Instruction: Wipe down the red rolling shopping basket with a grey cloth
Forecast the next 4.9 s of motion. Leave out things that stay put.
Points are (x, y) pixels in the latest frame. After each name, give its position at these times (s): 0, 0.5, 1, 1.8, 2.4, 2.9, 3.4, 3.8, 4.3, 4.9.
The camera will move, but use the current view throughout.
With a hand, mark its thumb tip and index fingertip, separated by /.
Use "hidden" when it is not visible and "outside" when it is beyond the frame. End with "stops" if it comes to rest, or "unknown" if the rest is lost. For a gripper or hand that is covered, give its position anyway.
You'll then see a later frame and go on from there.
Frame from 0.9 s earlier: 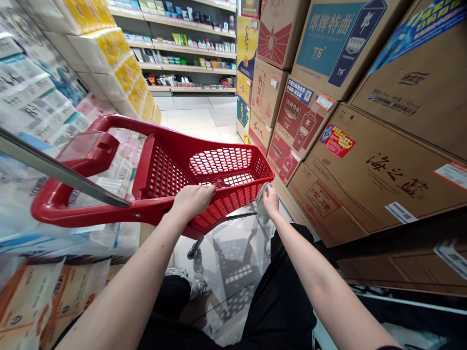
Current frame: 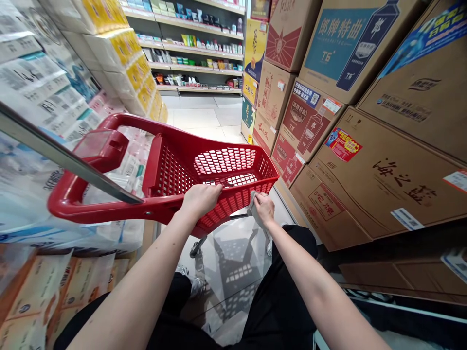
grey cloth: (252, 205) (245, 206) (246, 211) (253, 209) (253, 220) (246, 213) (245, 213) (240, 216) (243, 214) (243, 223)
left hand: (219, 192)/(217, 193) (220, 193)/(218, 193) (220, 194)/(217, 193) (219, 194)/(219, 194) (217, 199)/(218, 199) (218, 198)/(218, 197) (218, 197)/(219, 197) (220, 197)/(220, 197) (220, 197)/(219, 193) (214, 199)/(205, 201)
right hand: (256, 196)/(253, 196) (249, 202)/(246, 198) (250, 209)/(247, 206) (253, 203)/(251, 199) (254, 216)/(252, 216) (249, 213)/(246, 207) (247, 208)/(244, 206) (240, 207)/(237, 205) (244, 207)/(241, 201) (247, 210)/(245, 207)

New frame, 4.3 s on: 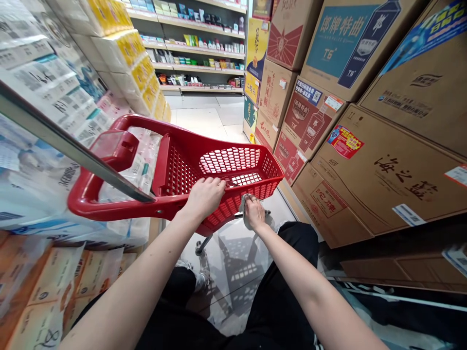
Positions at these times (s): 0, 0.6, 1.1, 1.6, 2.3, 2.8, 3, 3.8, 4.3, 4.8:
grey cloth: (246, 209) (246, 218) (240, 212) (238, 210) (232, 208) (234, 218) (234, 213) (232, 221) stops
left hand: (224, 191)/(223, 188) (219, 193)/(209, 195) (218, 192)/(210, 195) (220, 193)/(211, 195) stops
right hand: (247, 203)/(244, 196) (250, 205)/(247, 202) (242, 203)/(240, 201) (240, 204)/(237, 201) (233, 207)/(230, 202) (237, 215)/(234, 211) (234, 209)/(232, 204) (235, 218)/(231, 216) (228, 214)/(224, 211) (228, 214)/(225, 212)

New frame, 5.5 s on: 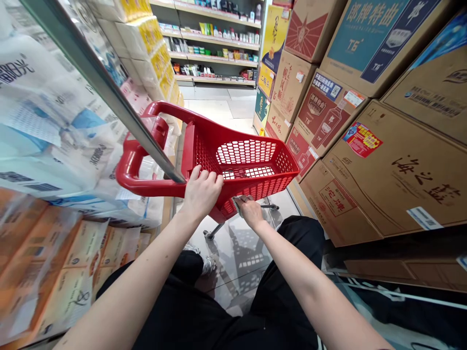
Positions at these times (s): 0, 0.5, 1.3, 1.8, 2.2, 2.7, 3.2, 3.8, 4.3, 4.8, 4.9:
red rolling shopping basket: (219, 165) (217, 166) (220, 164) (217, 163) (217, 161) (214, 158) stops
grey cloth: (239, 204) (252, 205) (248, 200) (247, 197) (258, 197) (251, 197) (259, 196) (257, 192) (244, 196) (244, 201) (249, 201)
left hand: (222, 182)/(223, 181) (216, 182)/(218, 180) (224, 214)/(232, 199) (227, 208)/(233, 191) (228, 204)/(233, 189) (231, 195)/(229, 184) (225, 196)/(225, 184) (225, 200)/(225, 185) stops
right hand: (238, 204)/(233, 199) (255, 200)/(254, 199) (250, 200)/(246, 194) (250, 199)/(245, 192) (262, 190)/(260, 184) (253, 192)/(251, 182) (263, 195)/(260, 189) (261, 193)/(257, 188) (246, 196)/(244, 192) (244, 195)/(241, 190) (251, 193)/(247, 190)

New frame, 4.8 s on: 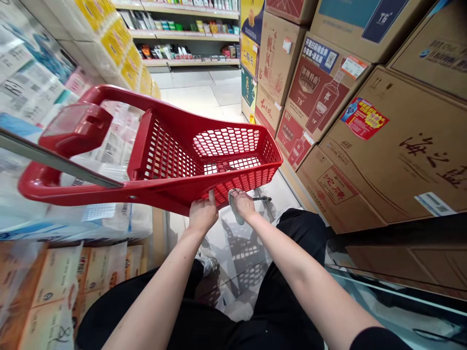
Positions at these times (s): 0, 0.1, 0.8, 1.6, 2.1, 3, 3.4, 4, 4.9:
grey cloth: (234, 204) (240, 204) (251, 199) (257, 185) (254, 167) (229, 191) (248, 185) (249, 186) (225, 195)
left hand: (213, 207)/(210, 190) (213, 207)/(210, 190) (215, 209)/(211, 191) (215, 209)/(211, 190) (216, 210)/(211, 191) (218, 213)/(214, 194) (217, 219)/(217, 197) (171, 210)/(166, 193) (183, 202)/(184, 180)
right hand: (233, 197)/(230, 192) (241, 195)/(237, 191) (263, 183)/(258, 179) (263, 180)/(260, 176) (247, 177)/(244, 163) (231, 181)/(229, 173) (251, 174)/(248, 169) (250, 174)/(251, 169) (225, 186)/(221, 176)

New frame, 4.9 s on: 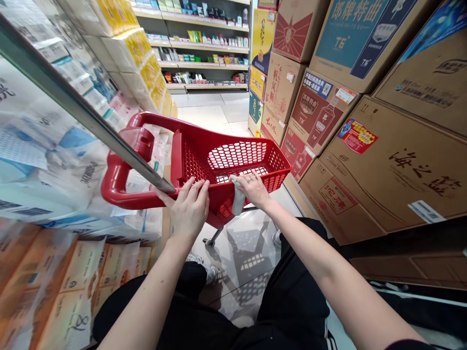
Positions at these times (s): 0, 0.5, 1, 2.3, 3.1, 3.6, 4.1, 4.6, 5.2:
grey cloth: (238, 195) (221, 198) (252, 190) (225, 212) (208, 222) (211, 214) (219, 192) (253, 182) (227, 197)
left hand: (208, 196)/(211, 178) (212, 196)/(215, 181) (206, 200)/(215, 183) (204, 200)/(213, 182) (198, 200)/(210, 182) stops
right hand: (238, 188)/(235, 179) (217, 188)/(217, 184) (253, 182)/(248, 176) (223, 212)/(218, 206) (208, 209)/(208, 210) (220, 198)/(214, 197) (215, 198)/(210, 193) (255, 189)/(251, 184) (234, 187)/(227, 180)

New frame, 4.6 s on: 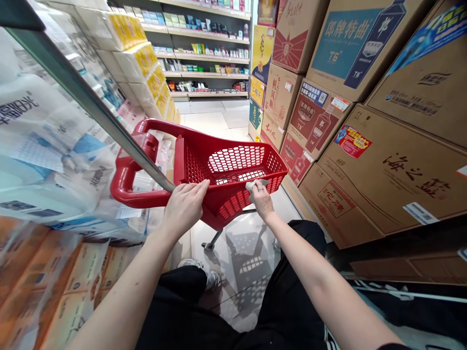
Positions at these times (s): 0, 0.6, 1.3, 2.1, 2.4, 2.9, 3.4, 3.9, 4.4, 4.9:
red rolling shopping basket: (210, 172) (212, 172) (212, 172) (218, 171) (222, 170) (223, 166) (222, 165) (223, 165) (225, 164) (228, 162)
grey cloth: (254, 186) (229, 199) (226, 202) (234, 196) (221, 203) (228, 199) (236, 196) (249, 181) (226, 208) (233, 203)
left hand: (198, 200)/(212, 182) (201, 201)/(213, 182) (204, 207)/(220, 191) (197, 200)/(193, 192) (200, 197)/(198, 189) (204, 192)/(205, 186) (202, 188)/(200, 198) (204, 187)/(202, 199) (206, 186)/(205, 197) (212, 184)/(210, 194)
right hand: (256, 192)/(251, 187) (235, 190)/(229, 183) (227, 190)/(225, 187) (234, 187)/(228, 181) (219, 194)/(213, 185) (226, 189)/(219, 183) (236, 190)/(230, 183) (242, 198)/(236, 194) (239, 203)/(241, 190) (239, 204)/(245, 197)

